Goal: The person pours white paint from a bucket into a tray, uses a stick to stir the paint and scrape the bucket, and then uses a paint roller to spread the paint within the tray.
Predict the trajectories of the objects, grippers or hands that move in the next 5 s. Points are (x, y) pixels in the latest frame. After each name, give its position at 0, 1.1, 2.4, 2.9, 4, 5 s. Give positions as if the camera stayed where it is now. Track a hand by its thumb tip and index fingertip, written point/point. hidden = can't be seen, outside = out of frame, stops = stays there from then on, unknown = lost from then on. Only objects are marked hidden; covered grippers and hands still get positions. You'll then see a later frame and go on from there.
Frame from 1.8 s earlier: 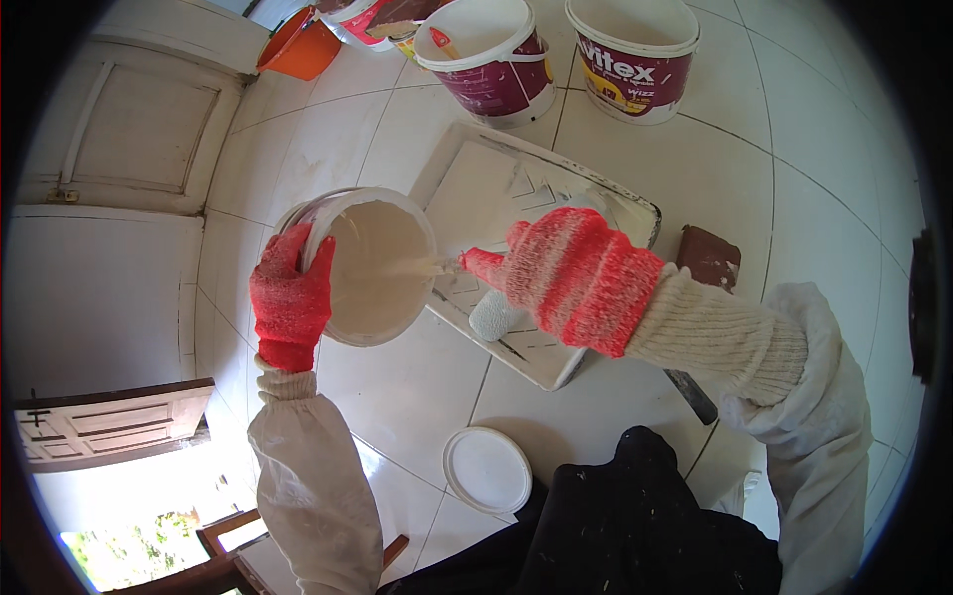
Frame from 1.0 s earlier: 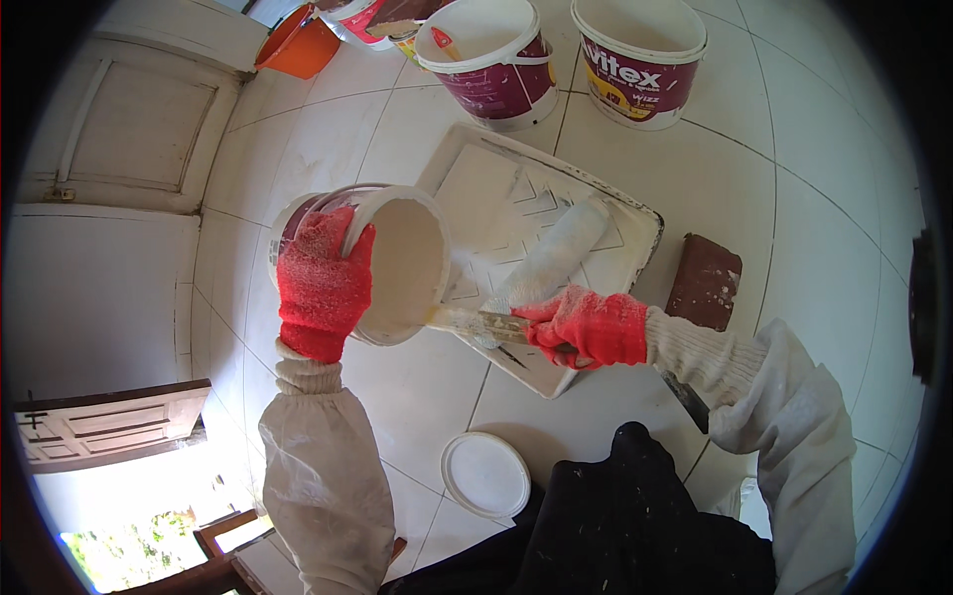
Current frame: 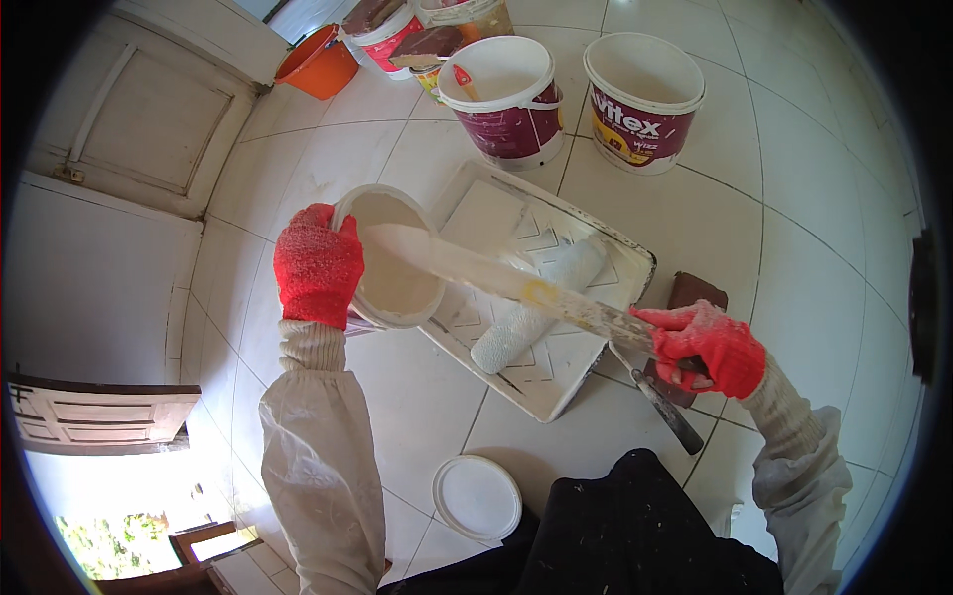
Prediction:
maroon and white Avitex bucket of paint: (381, 262) (349, 282) (344, 331) (351, 330) (365, 334) (342, 352)
paint-covered wooden stirring stick: (533, 292) (583, 249) (599, 246) stops
paint roller with black handle: (533, 317) (533, 317) (533, 317) (537, 307) (499, 267) (531, 311)
left hand: (347, 218)/(336, 218) (298, 251)/(288, 258) (284, 328)/(278, 331) (292, 324)/(283, 326) (304, 324)/(289, 323) (276, 376)/(277, 374)
right hand: (659, 339)/(634, 316) (680, 300)/(652, 265) (672, 267)/(680, 236) (637, 410)/(650, 385) (619, 400)/(617, 409) (655, 410)/(657, 399)

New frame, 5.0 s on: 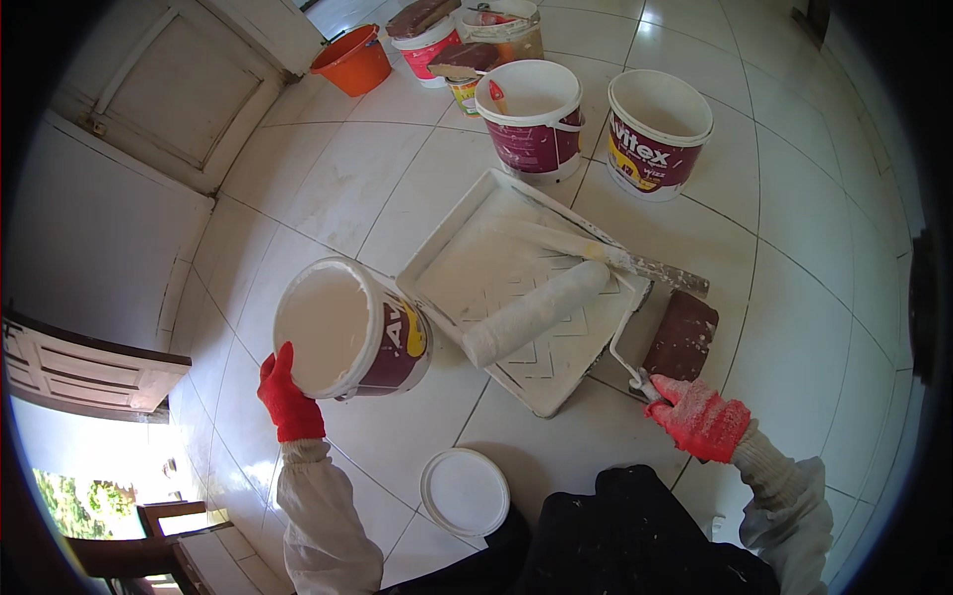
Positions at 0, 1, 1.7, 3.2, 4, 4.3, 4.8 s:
maroon and white Avitex bucket of paint: (353, 330) (352, 354) stops
paint-covered wooden stirring stick: (616, 259) (616, 259) (604, 229) (496, 340) (506, 349) stops
paint roller with black handle: (538, 312) (572, 303) (571, 305) (571, 285) (549, 281) stops
round white bucket lid with printed top: (465, 492) (465, 492) (465, 492) (465, 492) (465, 492) (469, 496) (469, 433)
left hand: (283, 346)/(283, 346) (345, 435)/(368, 441) (446, 478)/(442, 481) (502, 395)/(526, 397) (474, 455)/(475, 452) (443, 513)/(445, 520) (444, 471)/(456, 468)
right hand: (649, 408)/(650, 400) (690, 376)/(691, 351) (686, 274)/(686, 227) (689, 330)/(686, 305) (551, 468)/(543, 453) (476, 478)/(491, 454) (478, 390)/(493, 381)

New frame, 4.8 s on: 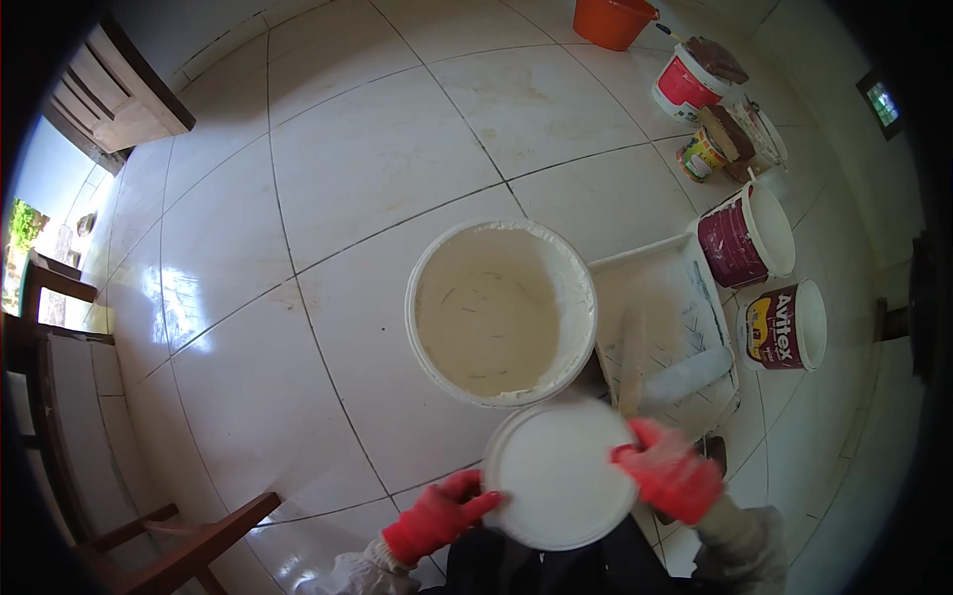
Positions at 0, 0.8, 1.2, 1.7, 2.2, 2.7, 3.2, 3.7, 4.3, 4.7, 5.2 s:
maroon and white Avitex bucket of paint: (500, 312) (500, 312) (500, 312) (498, 308) (486, 303) (439, 261) (428, 245) stops
paint-covered wooden stirring stick: (631, 390) (631, 390) (631, 390) (631, 390) (631, 390) (631, 390) (631, 390) (631, 390) (640, 412) (674, 433) (718, 418)
paint roller with black handle: (688, 376) (688, 376) (688, 376) (688, 376) (688, 376) (688, 376) (688, 376) (688, 376) (688, 376) (688, 376) (648, 387)
round white bucket lid with printed top: (561, 473) (592, 267) (508, 321) (494, 308) (485, 299) (440, 248) (431, 234) stops
white paint tray: (664, 336) (664, 336) (664, 336) (664, 336) (664, 336) (664, 336) (664, 336) (642, 342) (647, 343) (636, 354) (632, 353)
left hand: (491, 490)/(487, 483) (422, 406)/(427, 392) (410, 387)/(418, 370) (430, 357)/(398, 331) (407, 315)/(398, 315) (381, 264)/(364, 234) (492, 386)/(503, 377) (610, 476)/(606, 466) (607, 452)/(608, 451) (571, 460)/(552, 460) (671, 499)/(657, 504)
right hand: (620, 449)/(619, 440) (621, 345)/(647, 289) (507, 414)/(490, 383) (504, 377)/(546, 302) (507, 341)/(546, 260) (516, 399)/(545, 351) (682, 475)/(709, 456) (644, 477)/(659, 454) (626, 458)/(628, 436) (664, 480)/(658, 477) (727, 484)/(733, 445)

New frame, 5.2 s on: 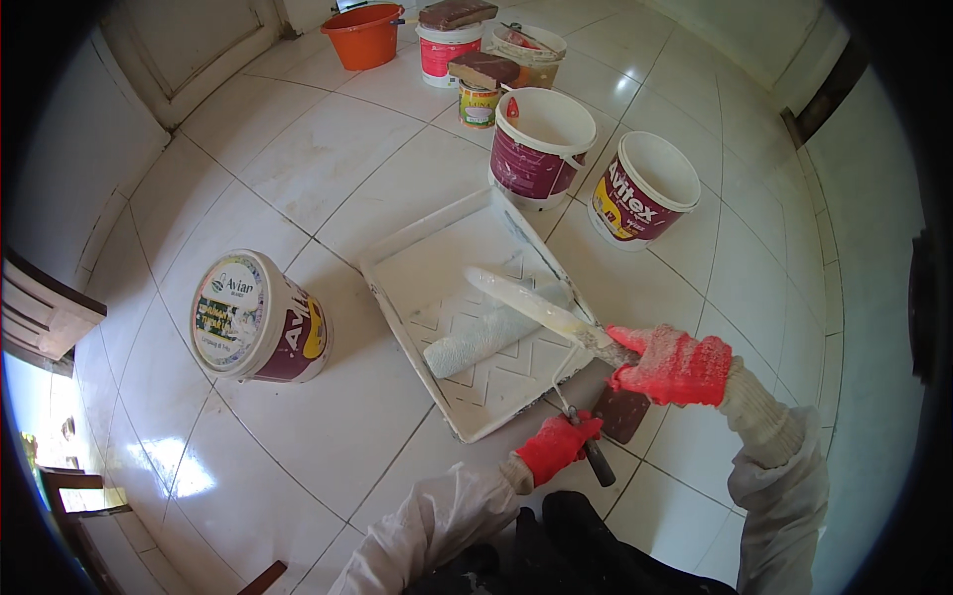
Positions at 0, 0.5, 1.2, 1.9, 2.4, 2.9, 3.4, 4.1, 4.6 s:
paint-covered wooden stirring stick: (563, 321) (605, 326) (554, 322) (528, 312) (514, 329) (578, 336) (600, 346) (606, 334) (589, 321)
paint roller with black handle: (499, 330) (520, 372) (507, 363) stops
left hand: (601, 419)/(598, 430) (629, 453)/(621, 477) (599, 435)/(597, 452) (532, 415)/(546, 424) (516, 411)/(538, 416) stops
right hand: (617, 379)/(617, 335) (678, 358)/(676, 332) (582, 361)/(586, 338) (561, 360)/(566, 337) (549, 359)/(551, 332) (641, 387)/(640, 361) (657, 382)/(651, 359) (680, 363)/(678, 351) (645, 354)/(643, 332)

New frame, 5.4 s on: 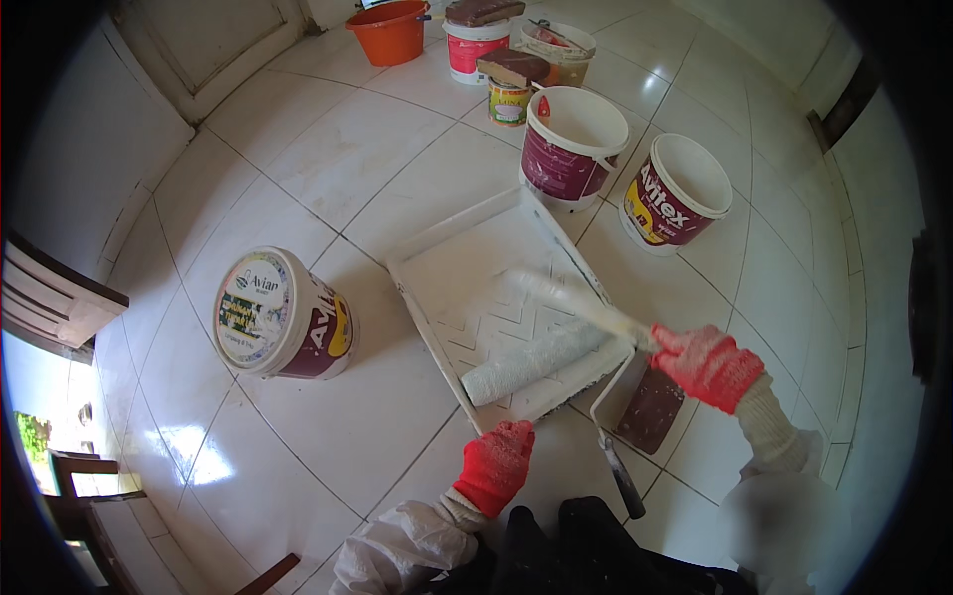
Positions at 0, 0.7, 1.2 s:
paint-covered wooden stirring stick: (603, 315) (577, 303) (543, 323)
right hand: (650, 355)/(654, 338) (603, 348)/(606, 321) (589, 351)/(593, 329)

